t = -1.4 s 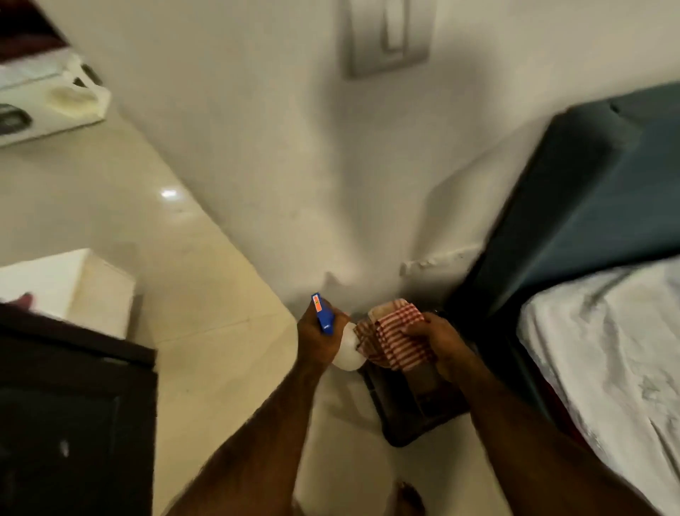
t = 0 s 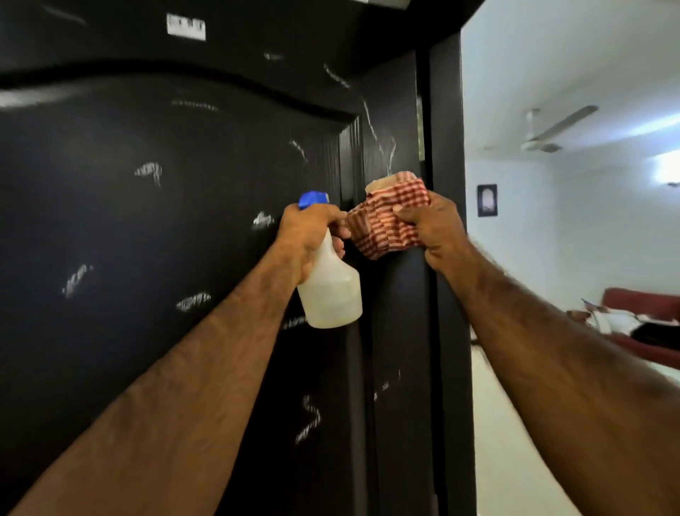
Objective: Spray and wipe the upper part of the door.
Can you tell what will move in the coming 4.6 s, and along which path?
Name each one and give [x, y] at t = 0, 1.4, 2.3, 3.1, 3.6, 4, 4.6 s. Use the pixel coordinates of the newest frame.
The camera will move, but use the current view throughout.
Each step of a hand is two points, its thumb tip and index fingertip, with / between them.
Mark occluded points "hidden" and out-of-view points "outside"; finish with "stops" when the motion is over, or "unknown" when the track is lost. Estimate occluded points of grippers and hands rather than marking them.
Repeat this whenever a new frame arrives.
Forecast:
white spray bottle with blue trigger: [327, 275] [310, 136] [293, 144] [248, 122] [178, 107] [83, 93] outside
red and white checked cloth: [387, 216] [383, 68] [379, 130] [377, 31] [336, 15] [270, 3] [80, 13]
left hand: [341, 218]/[341, 223] [320, 92]/[321, 79] [311, 91]/[309, 85] [269, 63]/[267, 59] [199, 40]/[195, 43] [110, 25]/[108, 34] outside
right hand: [396, 214]/[400, 203] [361, 82]/[370, 51] [360, 157]/[359, 119] [351, 38]/[363, 5] [306, 23]/outside [232, 12]/outside [74, 52]/[52, 5]

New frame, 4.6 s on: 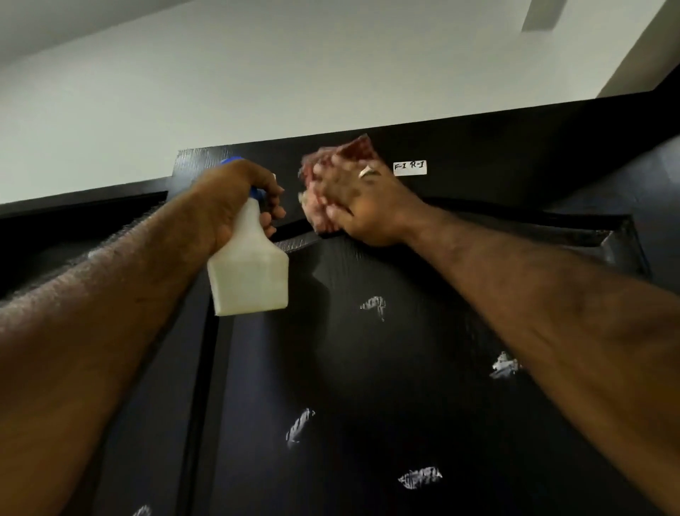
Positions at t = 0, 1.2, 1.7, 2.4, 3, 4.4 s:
white spray bottle with blue trigger: [248, 251] [126, 245] [73, 247] [58, 250] [67, 286] [146, 285]
red and white checked cloth: [335, 179] [269, 154] [165, 200] [164, 163] [151, 243] [330, 191]
left hand: [277, 195]/[275, 195] [151, 197]/[152, 194] [99, 204]/[98, 205] [80, 206]/[79, 207] [91, 239]/[86, 239] [161, 236]/[168, 231]
right hand: [327, 209]/[315, 178] [241, 173]/[252, 147] [159, 222]/[157, 197] [149, 179]/[157, 155] [155, 264]/[153, 237] [325, 222]/[331, 197]

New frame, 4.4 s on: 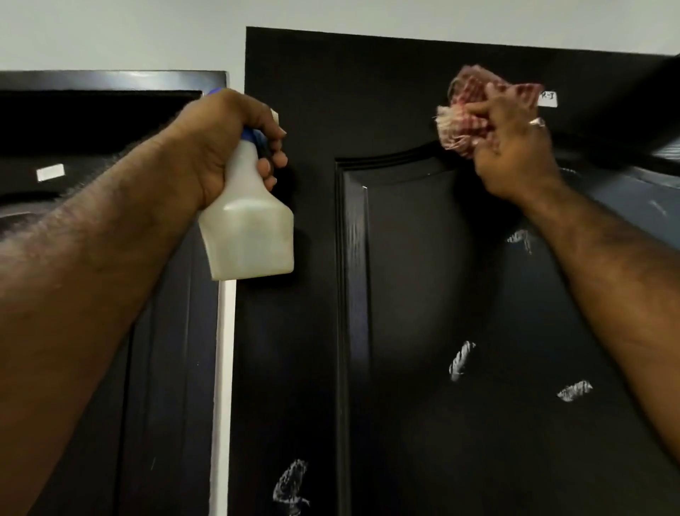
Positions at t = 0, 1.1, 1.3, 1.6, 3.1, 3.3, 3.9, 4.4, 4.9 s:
white spray bottle with blue trigger: [245, 206] [468, 199] [463, 202] [479, 199] [411, 203] [500, 214] [520, 211] [461, 223] [280, 219]
red and white checked cloth: [481, 110] [666, 125] [547, 105] [603, 108] [599, 113] outside outside [614, 144] [410, 148]
left hand: [279, 139]/[277, 135] [508, 134]/[501, 135] [500, 136]/[499, 132] [512, 140]/[511, 138] [455, 144]/[443, 146] [543, 156]/[531, 156] [563, 155]/[545, 153] [497, 164]/[492, 160] [320, 154]/[315, 151]
right hand: [474, 146]/[467, 118] [639, 154]/[651, 117] [530, 143]/[522, 99] [575, 144]/[582, 107] [570, 144]/[579, 120] outside outside/[661, 182] [590, 169]/[591, 122] [376, 175]/[380, 125]

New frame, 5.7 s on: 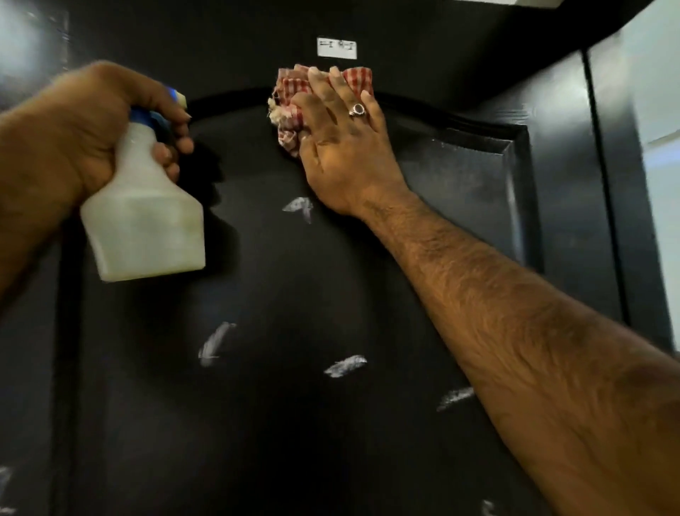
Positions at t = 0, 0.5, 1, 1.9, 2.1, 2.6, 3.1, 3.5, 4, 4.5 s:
white spray bottle with blue trigger: [253, 188] [388, 187] [457, 194] [503, 308] [509, 297] [532, 300] [509, 298] [531, 295] [448, 299] [329, 326]
red and white checked cloth: [317, 106] [590, 111] [576, 141] [569, 184] [591, 169] [563, 172] [533, 191] [551, 203] [519, 232] [464, 254]
right hand: [307, 136]/[302, 86] [574, 133]/[587, 86] [563, 168]/[554, 128] [568, 216]/[552, 175] [562, 198]/[563, 154] [540, 202]/[536, 154] [521, 230]/[505, 185] [536, 236]/[531, 189] [522, 272]/[501, 231] [468, 291]/[446, 251]

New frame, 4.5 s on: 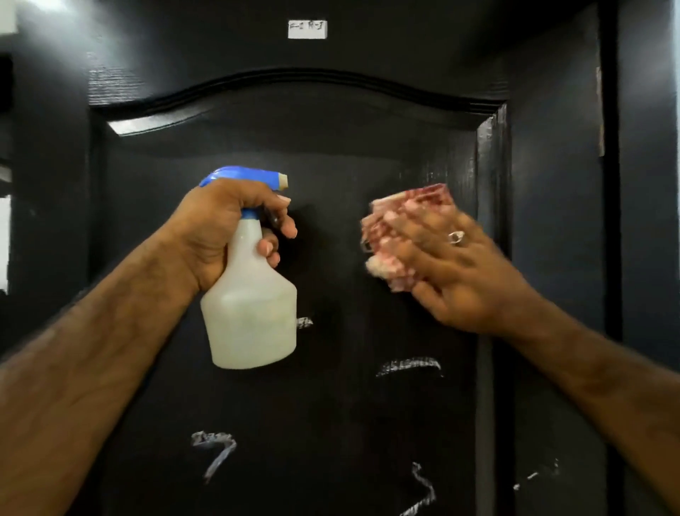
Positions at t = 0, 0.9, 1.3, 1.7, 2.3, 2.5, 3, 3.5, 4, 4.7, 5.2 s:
white spray bottle with blue trigger: [249, 285] [119, 280] [105, 284] [60, 276] outside outside outside outside outside outside outside
red and white checked cloth: [406, 234] [323, 184] [297, 192] [206, 208] [161, 155] [114, 136] [60, 164] [14, 200] [26, 216] [51, 134] [16, 190]
left hand: [286, 204]/[288, 200] [149, 205]/[160, 198] [138, 210]/[145, 207] [88, 204]/[98, 201] outside outside outside outside outside outside outside
right hand: [407, 269]/[388, 230] [315, 219]/[302, 175] [289, 230]/[277, 186] [203, 251]/[184, 206] [156, 194]/[146, 142] [90, 171]/[98, 125] [44, 202]/[46, 153] [10, 238]/outside [31, 250]/[8, 207] [35, 163]/[46, 112] [3, 228]/outside

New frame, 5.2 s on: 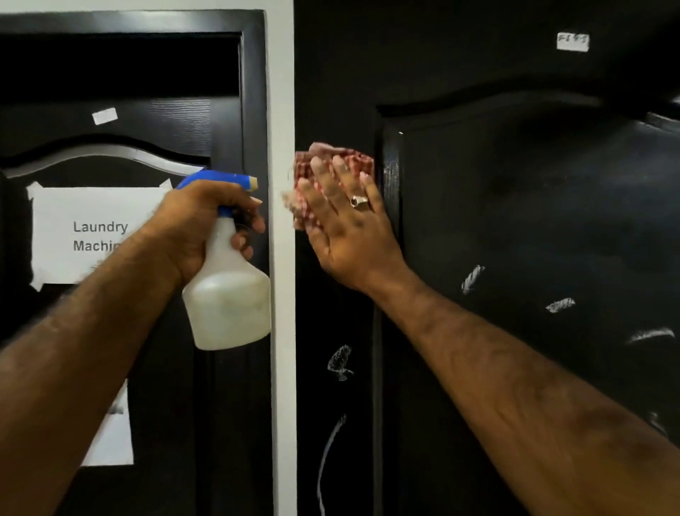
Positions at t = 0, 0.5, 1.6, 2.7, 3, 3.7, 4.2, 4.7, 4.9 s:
white spray bottle with blue trigger: [226, 275] [310, 284] [620, 273] outside outside outside [670, 351] stops
red and white checked cloth: [329, 183] [407, 187] outside outside outside outside outside outside outside
left hand: [253, 203]/[257, 204] [343, 221]/[340, 221] [656, 217]/[648, 218] outside outside outside outside/[674, 287] outside outside/[676, 292]
right hand: [311, 220]/[307, 172] [402, 216]/[399, 174] [675, 226]/[679, 188] outside outside outside outside outside outside

